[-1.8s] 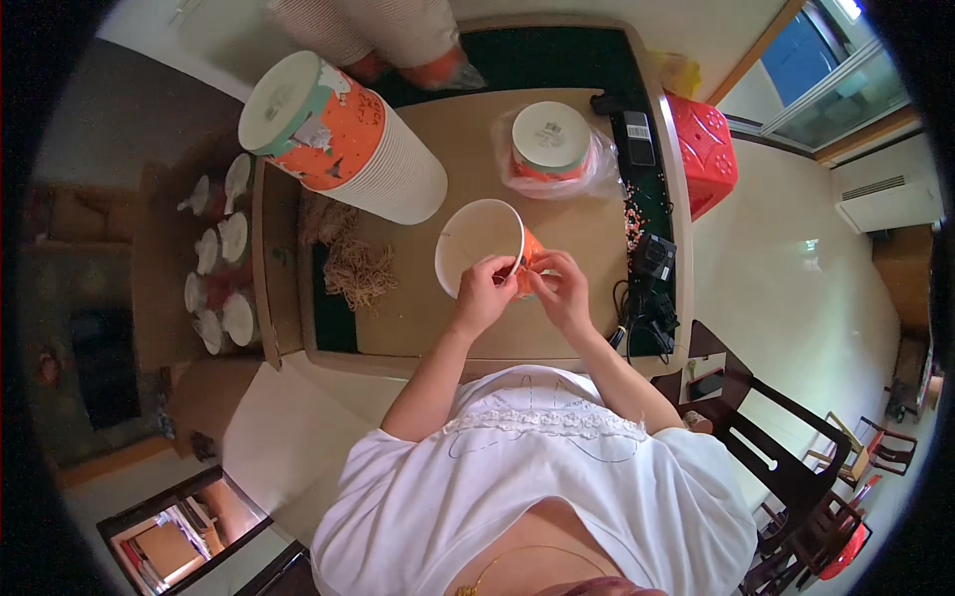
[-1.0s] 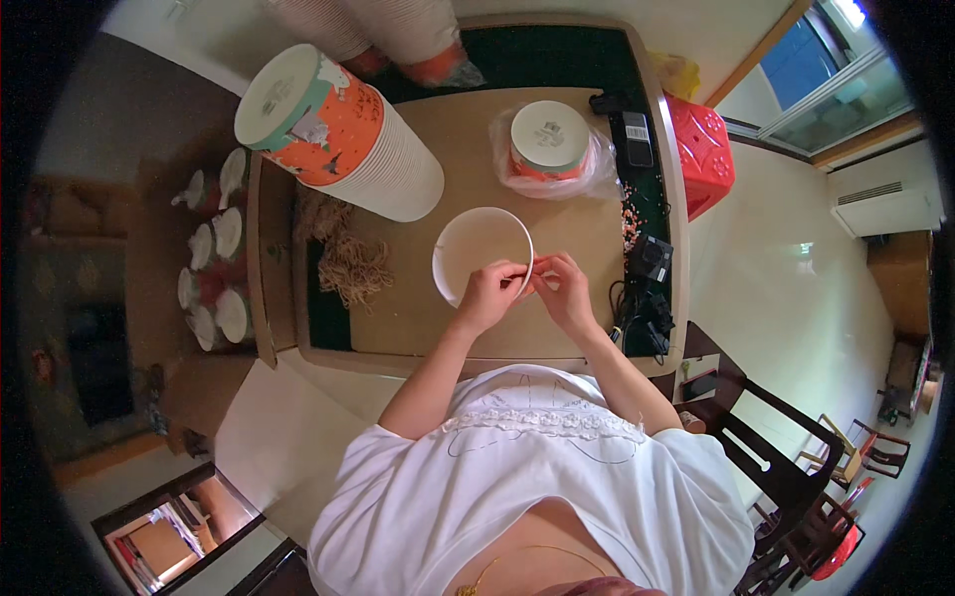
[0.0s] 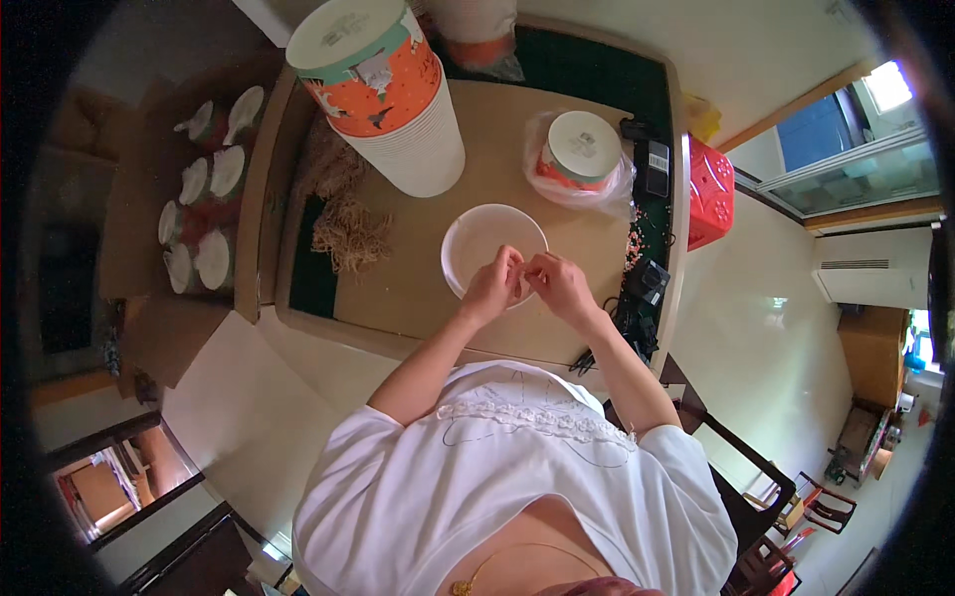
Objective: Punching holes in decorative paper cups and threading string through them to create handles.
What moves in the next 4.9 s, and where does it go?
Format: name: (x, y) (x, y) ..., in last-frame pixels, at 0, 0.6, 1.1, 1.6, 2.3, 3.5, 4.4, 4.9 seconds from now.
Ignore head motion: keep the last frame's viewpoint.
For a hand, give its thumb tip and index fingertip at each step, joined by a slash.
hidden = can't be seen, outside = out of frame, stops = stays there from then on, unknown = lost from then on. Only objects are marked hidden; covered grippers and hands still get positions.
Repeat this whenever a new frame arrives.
piece of twine: (522, 274) (525, 295) (517, 276) (520, 292) stops
left hand: (526, 276)/(517, 263) (505, 310)/(506, 301) (510, 262)/(507, 266) (517, 312)/(511, 305) (521, 295)/(515, 290) (518, 280)/(523, 282) (507, 281)/(507, 282) (510, 286)/(513, 284)

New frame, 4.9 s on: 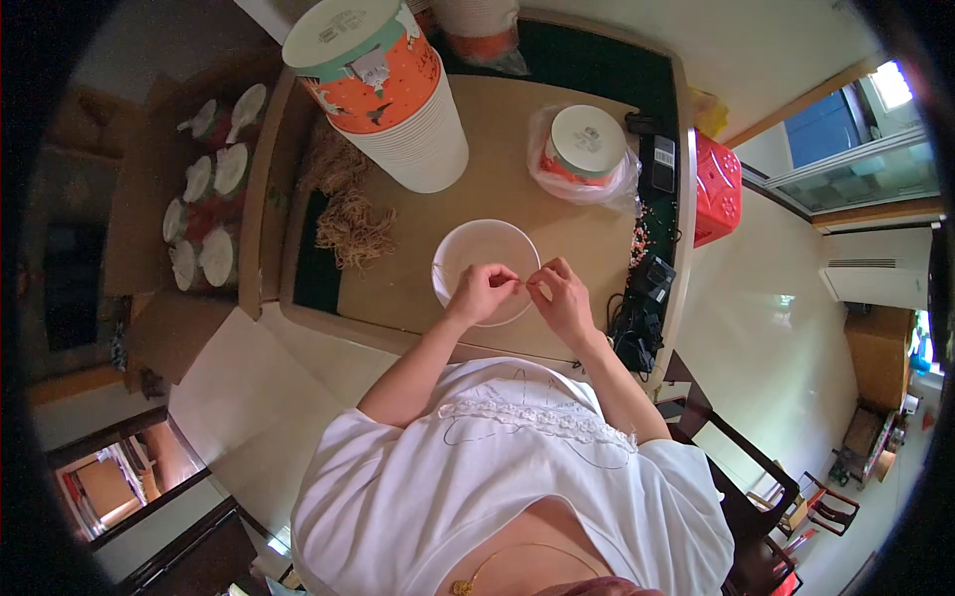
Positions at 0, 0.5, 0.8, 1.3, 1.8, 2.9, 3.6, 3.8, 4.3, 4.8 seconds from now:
orange Halloween paper cup: (485, 261) (485, 261) (485, 261) (485, 261) (485, 261) (509, 305) (526, 316) (571, 195) (619, 115) (596, 115)
left hand: (513, 283)/(516, 280) (506, 269)/(509, 275) (507, 267)/(505, 272) (509, 263)/(503, 267) (515, 289)/(507, 290) (463, 275)/(459, 283) (487, 281)/(493, 289) (524, 211)/(520, 173) (602, 154)/(582, 108) (551, 137)/(549, 122)
right hand: (534, 288)/(535, 284) (526, 284)/(527, 279) (526, 286)/(527, 283) (525, 288)/(525, 285) (532, 289)/(534, 284) (552, 266)/(552, 265) (567, 287)/(559, 291) (626, 209)/(620, 178) (676, 141)/(676, 120) (637, 125)/(636, 110)

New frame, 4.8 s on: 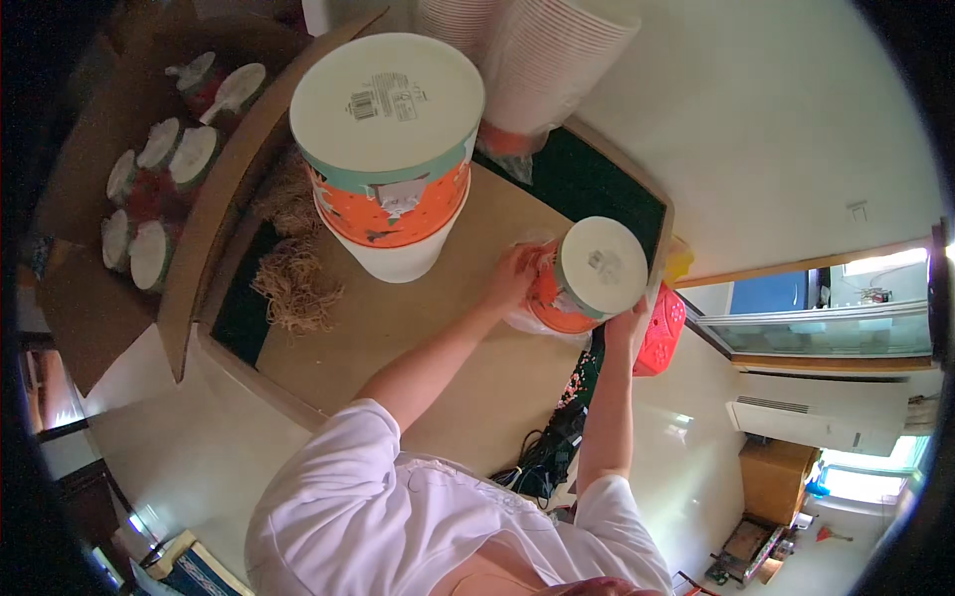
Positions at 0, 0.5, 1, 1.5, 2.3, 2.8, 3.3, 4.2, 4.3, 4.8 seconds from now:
orange Halloween paper cup: (589, 274) (568, 278) (553, 287) (551, 294) (532, 292) (534, 299) (541, 311) (548, 321) stops
clear plastic bag: (534, 323) (534, 323) (553, 342) (550, 351) (551, 352) (549, 357) (526, 364) (545, 373) stops
left hand: (531, 266)/(534, 249) (518, 321)/(515, 301) (522, 364)/(524, 357) (515, 356)/(531, 344) (507, 356)/(511, 348) (506, 360)/(516, 352) (491, 353)/(500, 340) (478, 345)/(485, 342) (463, 353)/(469, 352) (421, 384)/(427, 381)
right hand: (619, 286)/(623, 271) (600, 287)/(599, 275) (592, 313)/(592, 300) (557, 316)/(552, 292) (558, 330)/(562, 331) (556, 348)/(554, 341) (537, 362)/(533, 358) (580, 349)/(571, 332) (612, 358)/(603, 340) outside

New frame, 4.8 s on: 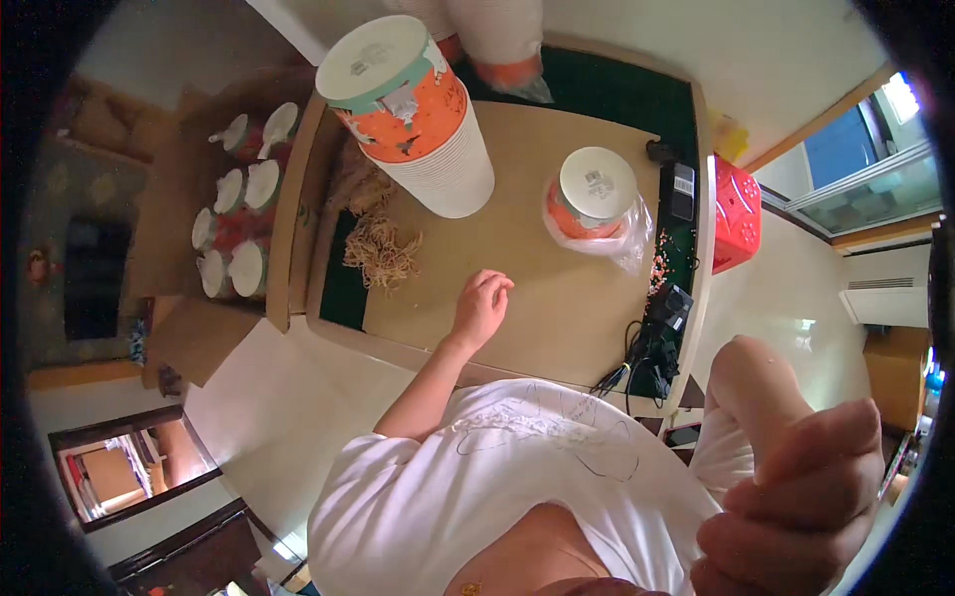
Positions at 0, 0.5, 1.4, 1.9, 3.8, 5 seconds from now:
orange Halloween paper cup: (392, 91) (392, 91) (392, 91) (392, 91) (392, 91) (385, 57)
left hand: (503, 290)/(507, 286) (512, 296)/(516, 293) (513, 297)/(517, 293) (511, 298)/(515, 294) (513, 297)/(518, 292) (324, 116)/(342, 106)
right hand: outside outside outside outside (682, 591)/(663, 577) (456, 71)/(454, 56)

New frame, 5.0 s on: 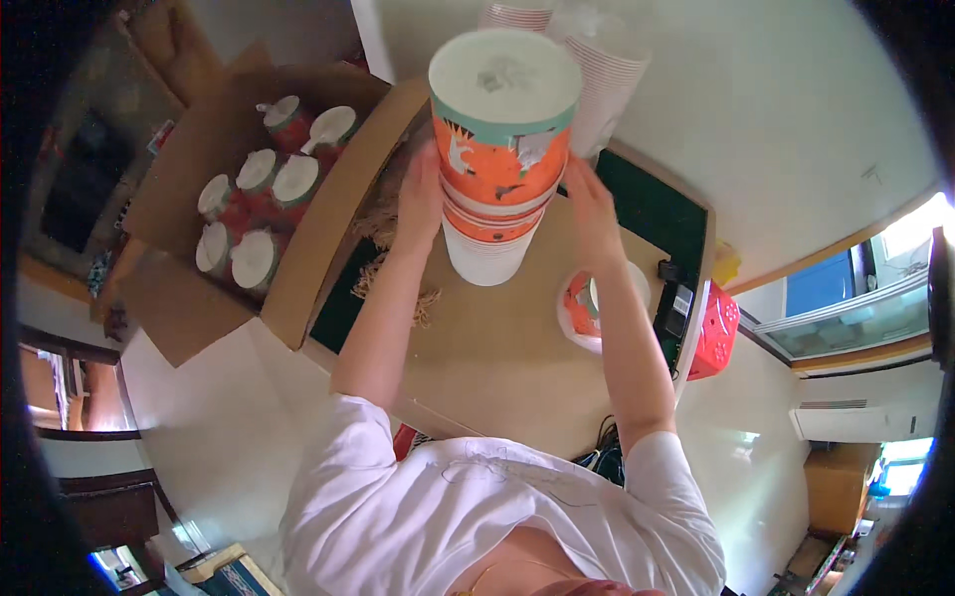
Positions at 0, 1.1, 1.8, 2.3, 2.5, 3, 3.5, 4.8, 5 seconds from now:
orange Halloween paper cup: (504, 119) (530, 382) (510, 391) (490, 396) (502, 393) (532, 386) (559, 378) (581, 413) (580, 415)
orange Halloween paper cup: hidden hidden (559, 362) (532, 399) (523, 403) (538, 415) (547, 433) (495, 376) (488, 378)
left hand: (426, 148)/(436, 143) (480, 381)/(473, 284) (524, 418)/(496, 351) (495, 398)/(487, 365) (491, 379)/(482, 368) (497, 383)/(493, 377) (520, 399)/(516, 390) (457, 345)/(449, 340) (450, 344)/(443, 340)
right hand: (569, 166)/(562, 146) (593, 371)/(599, 352) (538, 413)/(545, 409) (567, 376)/(575, 367) (563, 384)/(575, 382) (587, 378)/(582, 375) (588, 381)/(580, 374) (599, 371)/(601, 366) (548, 364)/(550, 358)

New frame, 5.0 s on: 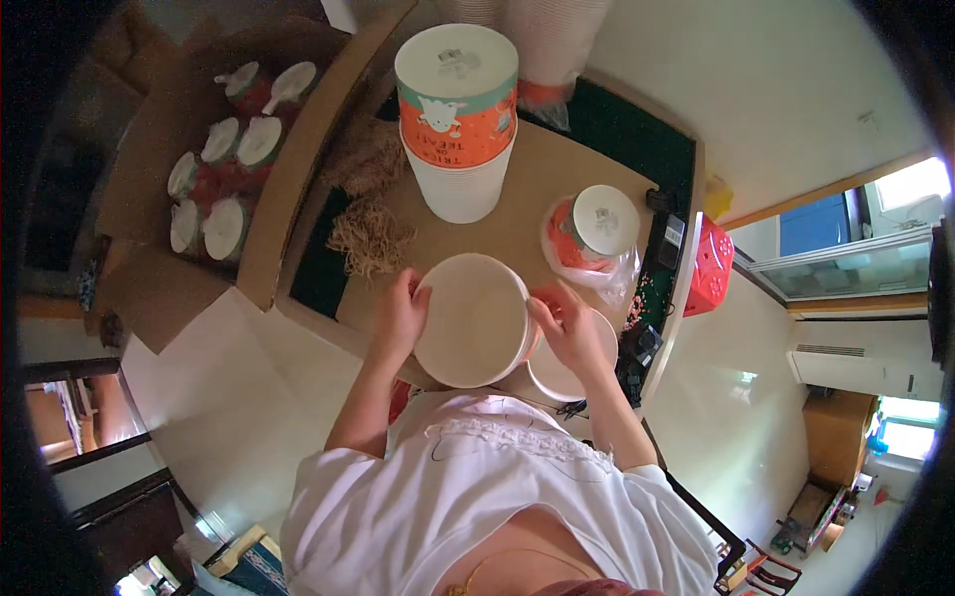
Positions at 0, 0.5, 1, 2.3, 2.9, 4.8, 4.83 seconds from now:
orange Halloween paper cup: (470, 320) (497, 271) (521, 256) (468, 347) (419, 270) (443, 267) (443, 267)
piece of twine: hidden hidden hidden hidden hidden (391, 240) (435, 272)
left hand: (429, 287)/(420, 284) (453, 244)/(444, 238) (474, 226)/(466, 216) (419, 312)/(408, 308) (370, 278)/(361, 278) (476, 296)/(478, 287) (489, 306)/(488, 300)
right hand: (531, 302)/(535, 295) (542, 239)/(547, 230) (562, 212)/(558, 203) (511, 298)/(519, 294) (498, 408)/(486, 382) (531, 333)/(509, 327) (531, 329)/(510, 326)

